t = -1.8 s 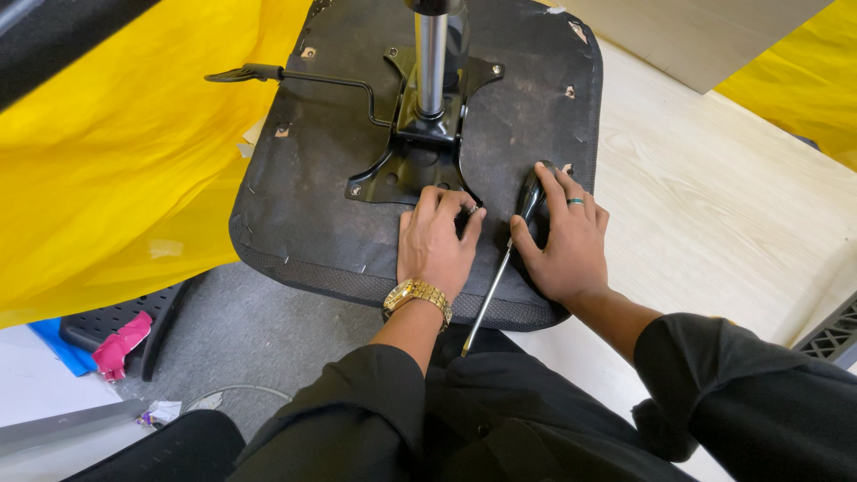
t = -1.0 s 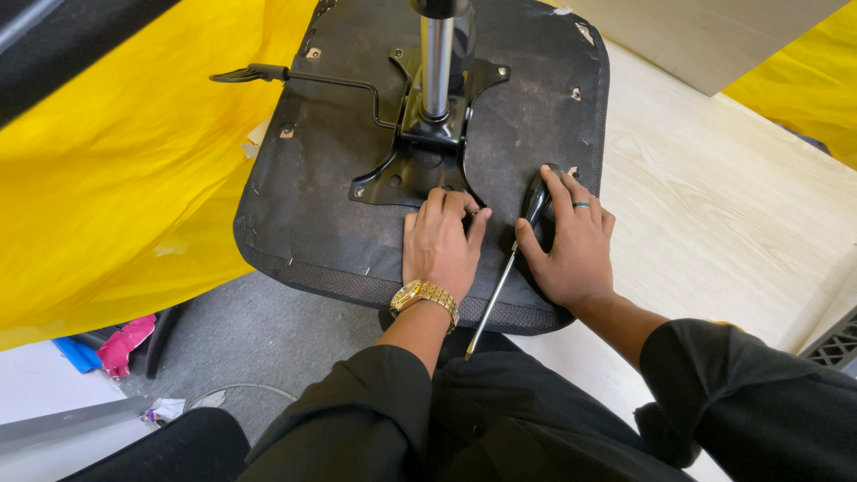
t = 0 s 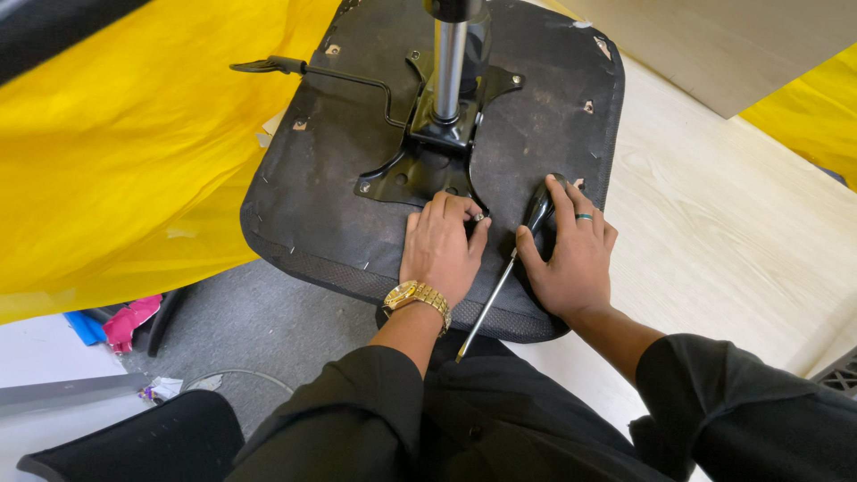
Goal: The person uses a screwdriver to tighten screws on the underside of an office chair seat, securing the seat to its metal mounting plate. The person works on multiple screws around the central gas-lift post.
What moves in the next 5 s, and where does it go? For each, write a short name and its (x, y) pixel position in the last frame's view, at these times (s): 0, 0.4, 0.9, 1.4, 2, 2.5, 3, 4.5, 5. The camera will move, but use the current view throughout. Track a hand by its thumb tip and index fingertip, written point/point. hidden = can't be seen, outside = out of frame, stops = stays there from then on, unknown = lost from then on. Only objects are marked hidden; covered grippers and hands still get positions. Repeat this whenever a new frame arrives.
left hand: (487, 221)/(472, 215) (484, 219)/(479, 211) (484, 221)/(479, 209) (484, 218)/(479, 208) (485, 219)/(471, 214) (484, 221)/(472, 216) (485, 218)/(474, 211) (462, 159)/(428, 104) (455, 156)/(427, 106)
right hand: (520, 234)/(551, 180) (521, 234)/(552, 180) (521, 234)/(551, 180) (521, 234)/(552, 180) (520, 234)/(550, 180) (520, 234)/(550, 180) (520, 233)/(551, 180) (479, 222)/(484, 192) (487, 216)/(487, 208)

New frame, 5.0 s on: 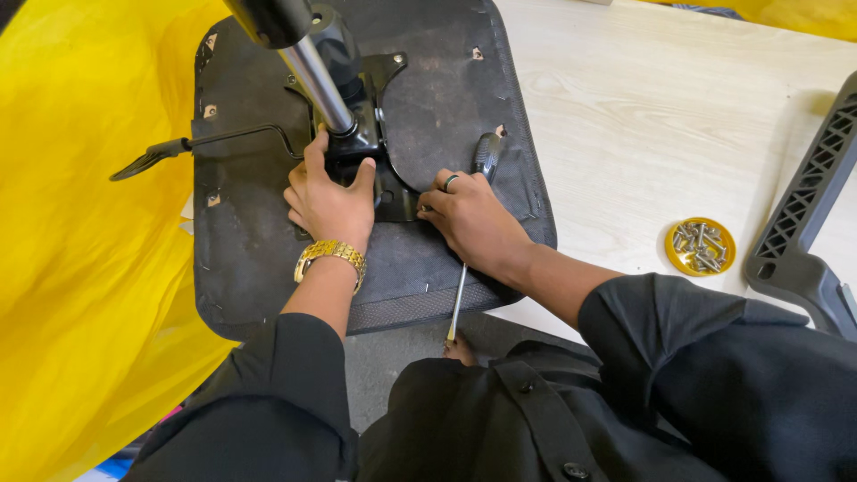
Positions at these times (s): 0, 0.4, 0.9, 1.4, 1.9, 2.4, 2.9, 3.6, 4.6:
black office chair seat with mounting plate and post: (354, 145) (354, 148) (357, 147) (362, 144) (365, 147) (339, 157) stops
small silver screw: (424, 208) (422, 211) (422, 211) (410, 216) (398, 221) (387, 226) stops
left hand: (373, 168)/(323, 133) (371, 174)/(322, 134) (375, 178)/(328, 140) (374, 182)/(335, 141) (379, 182)/(336, 142) (366, 186)/(317, 131) (372, 203)/(326, 132) (363, 219)/(325, 146) (342, 264)/(353, 224)
right hand: (422, 216)/(420, 207) (421, 217)/(418, 208) (420, 218)/(421, 207) (420, 224)/(422, 213) (418, 228)/(424, 224) (358, 283)/(406, 232) (354, 334)/(387, 281) (363, 308)/(392, 290) (373, 274)/(414, 281)

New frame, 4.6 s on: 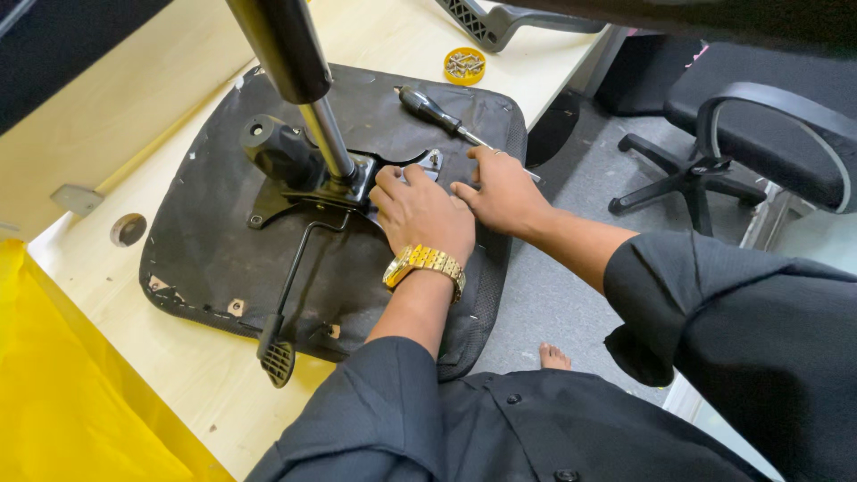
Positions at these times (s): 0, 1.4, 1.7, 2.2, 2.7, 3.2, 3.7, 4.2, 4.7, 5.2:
small silver screw: (435, 157) (429, 153) (435, 143) (438, 141) (435, 146) (434, 146) (439, 147) (447, 148) (446, 147) (451, 142)
left hand: (445, 197)/(414, 177) (437, 211)/(408, 167) (436, 211)/(409, 169) (438, 212)/(411, 169) (439, 211)/(414, 170) (437, 211)/(414, 173) (440, 212)/(416, 174) (452, 214)/(429, 172) stops
right hand: (456, 188)/(472, 158) (431, 169)/(424, 148) (428, 156)/(437, 135) (432, 144)/(439, 137) (433, 140)/(441, 140) (431, 141)/(443, 141) (435, 142)/(455, 144) (446, 142)/(466, 148) (440, 139)/(460, 148) (443, 142)/(457, 138)

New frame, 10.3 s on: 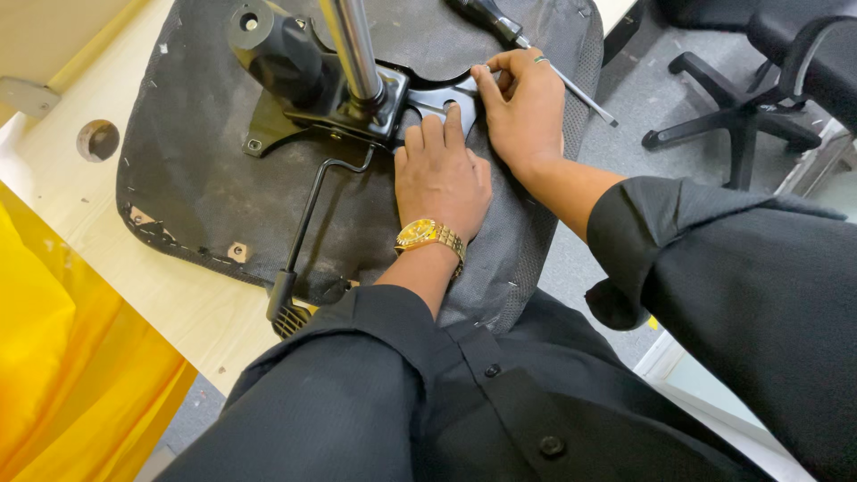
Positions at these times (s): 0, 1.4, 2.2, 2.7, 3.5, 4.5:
right hand: (479, 71)/(491, 67) (485, 70)/(483, 56) (484, 75)/(473, 60) stops

